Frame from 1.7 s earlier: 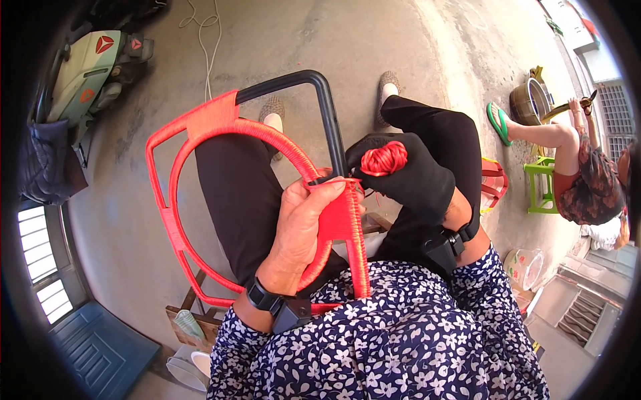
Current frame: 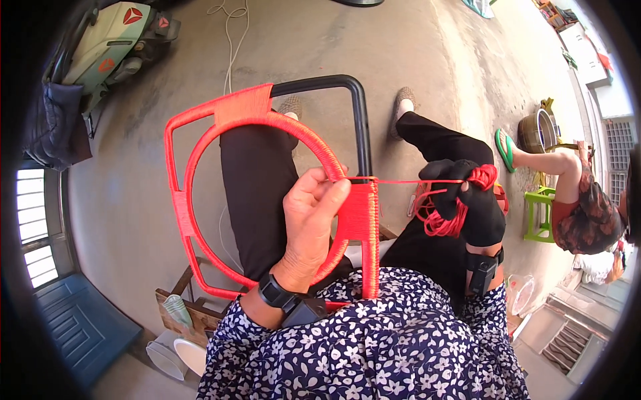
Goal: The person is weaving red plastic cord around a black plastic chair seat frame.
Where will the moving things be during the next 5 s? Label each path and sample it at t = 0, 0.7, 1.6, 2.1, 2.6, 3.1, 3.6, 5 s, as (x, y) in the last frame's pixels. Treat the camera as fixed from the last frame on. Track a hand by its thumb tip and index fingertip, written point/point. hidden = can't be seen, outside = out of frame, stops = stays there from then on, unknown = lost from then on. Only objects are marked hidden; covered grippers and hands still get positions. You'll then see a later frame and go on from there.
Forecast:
black chair seat frame wrapped in red cord: (268, 198) (266, 199) (280, 192) (301, 165) (276, 190) (272, 199) (267, 195) (270, 192)
bundle of red plastic cord: (461, 198) (463, 203) (492, 216) (528, 267) (384, 231) (322, 190) (443, 176) (444, 182)
left hand: (338, 178)/(346, 175) (366, 187)/(368, 186) (342, 171)/(343, 175) (360, 164)/(357, 167) (325, 171)/(339, 161) (311, 202)/(303, 177) (328, 179)/(325, 165) (335, 175)/(347, 173)
right hand: (459, 183)/(449, 191) (473, 180)/(465, 198) (522, 202)/(511, 202) (544, 262)/(540, 259) (391, 241)/(381, 200) (361, 197)/(371, 136) (430, 179)/(430, 158) (464, 143)/(460, 162)

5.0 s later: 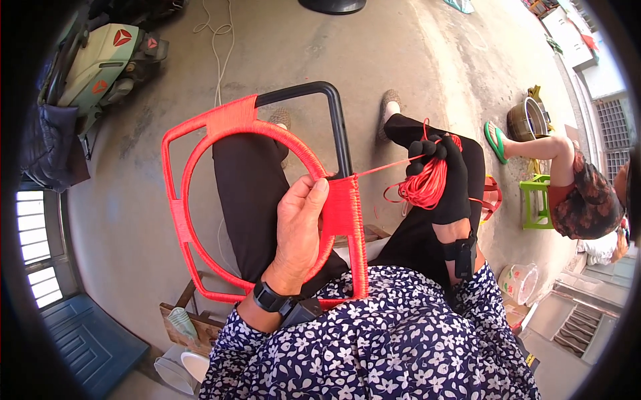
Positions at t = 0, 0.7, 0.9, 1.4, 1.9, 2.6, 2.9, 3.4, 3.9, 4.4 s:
bundle of red plastic cord: (429, 178) (419, 177) (420, 178) (415, 183) (379, 112) (374, 113) (373, 115) (371, 115) (302, 160) (303, 177)
left hand: (320, 180)/(332, 177) (311, 178)/(318, 170) (314, 174)/(328, 171) (326, 180)/(340, 180) (334, 197)/(333, 191) (330, 193)/(329, 190) (326, 193)/(326, 188) (318, 184)/(315, 166) (301, 191)/(300, 169) (324, 191)/(329, 177)
right hand: (446, 138)/(443, 157) (433, 134)/(430, 146) (433, 134)/(433, 153) (408, 156)/(404, 164) (351, 95)/(346, 95) (347, 101)/(341, 101) (347, 106)/(342, 105) (349, 106)/(352, 100) (368, 157)/(372, 145) (348, 188)/(341, 174)

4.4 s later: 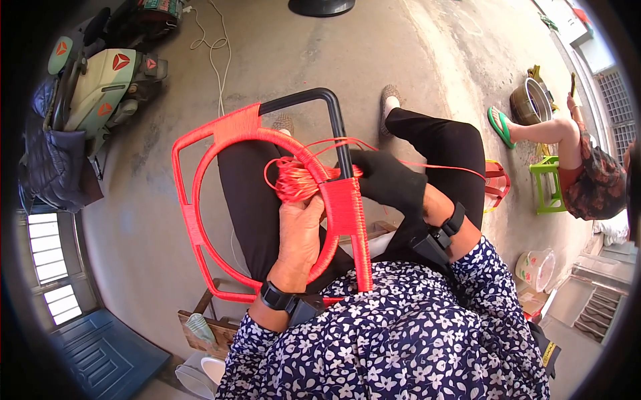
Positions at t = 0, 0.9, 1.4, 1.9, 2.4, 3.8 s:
bundle of red plastic cord: (302, 178) (527, 177) (414, 160) (445, 163) (380, 179) (404, 166)
left hand: (323, 189)/(327, 176) (316, 184)/(322, 173) (318, 184)/(324, 175) (314, 182)/(323, 180) (314, 183)/(325, 183) (336, 186)/(336, 184)
right hand: (347, 185)/(340, 172) (533, 163)/(530, 157) (393, 166)/(395, 161) (455, 207)/(453, 181) (357, 182)/(354, 178) (370, 171)/(365, 162)

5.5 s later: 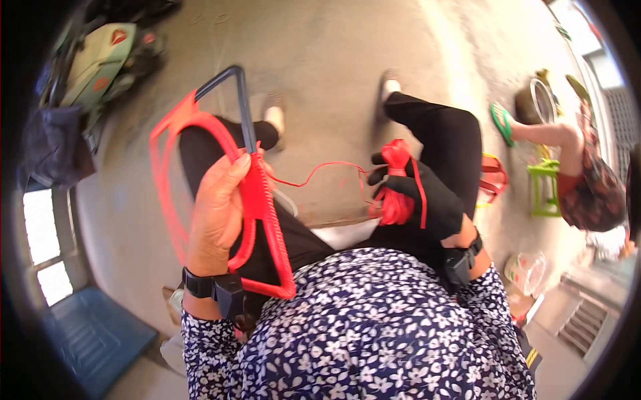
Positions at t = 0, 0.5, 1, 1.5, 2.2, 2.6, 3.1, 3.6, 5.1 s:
black chair seat frame wrapped in red cord: (215, 190) (202, 181) stops
bundle of red plastic cord: (397, 183) (410, 180) (298, 129) (235, 136) (224, 150) (233, 150) (246, 149) (258, 147) (232, 153)
left hand: (240, 158)/(253, 150) (365, 162)/(351, 151) (302, 136)/(306, 113) (208, 120)/(237, 107) (198, 137)/(227, 123) (197, 142)/(231, 126) (216, 143)/(258, 122) (237, 149)/(277, 120) (204, 140)/(231, 126)
right hand: (404, 192)/(390, 171) (456, 246)/(452, 215) (464, 154)/(459, 134) (410, 129)/(402, 120) (284, 173)/(280, 168) (316, 142)/(311, 139) (307, 153)/(303, 138) (297, 154)/(294, 150) (414, 116)/(403, 129)

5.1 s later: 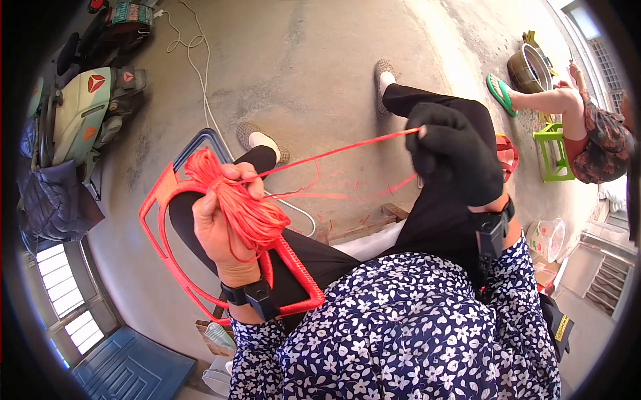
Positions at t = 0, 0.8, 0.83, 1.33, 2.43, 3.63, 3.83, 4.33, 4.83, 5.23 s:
bundle of red plastic cord: (238, 202) (226, 210) (227, 209) (243, 206) (296, 170) (274, 192) (284, 179) (311, 185) (315, 192) (322, 174)
left hand: (205, 195)/(230, 173) (194, 203)/(209, 187) (194, 203)/(210, 187) (207, 201)/(233, 183) (285, 157)/(295, 138) (257, 172)/(272, 170) (268, 158)/(279, 154) (306, 172)/(317, 154) (320, 182)/(320, 170) (315, 170)/(326, 141)
right hand: (424, 130)/(414, 145) (424, 142)/(409, 135) (425, 142)/(408, 134) (294, 206)/(289, 194) (544, 159)/(540, 162) (417, 104)/(417, 110) (449, 173)/(448, 169) (331, 157)/(330, 151) (344, 169)/(330, 164) (424, 240)/(419, 236)

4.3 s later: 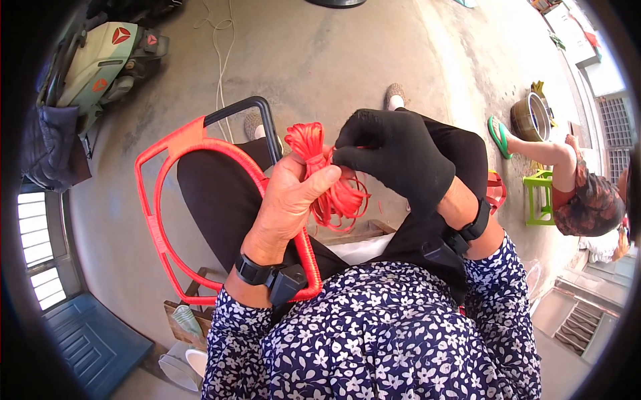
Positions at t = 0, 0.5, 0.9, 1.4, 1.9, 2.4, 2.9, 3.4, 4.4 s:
bundle of red plastic cord: (325, 175) (328, 182) (336, 168) (348, 181) (350, 185) (342, 180) (342, 184) (342, 194) (339, 189)
left hand: (325, 161)/(336, 149) (335, 174)/(336, 163) (331, 163)/(344, 140) (311, 141)/(352, 148) (350, 168)/(358, 152) (343, 167)/(346, 145) (342, 169)/(346, 148) (348, 184)/(354, 158) (338, 178)/(346, 153)
right hand: (348, 153)/(348, 149) (359, 166)/(344, 161) (420, 242)/(416, 239) (369, 177)/(372, 173) (362, 167)/(370, 166) (366, 171)/(363, 167) (363, 163)/(358, 148) (365, 180)/(359, 171) (361, 196)/(360, 185)

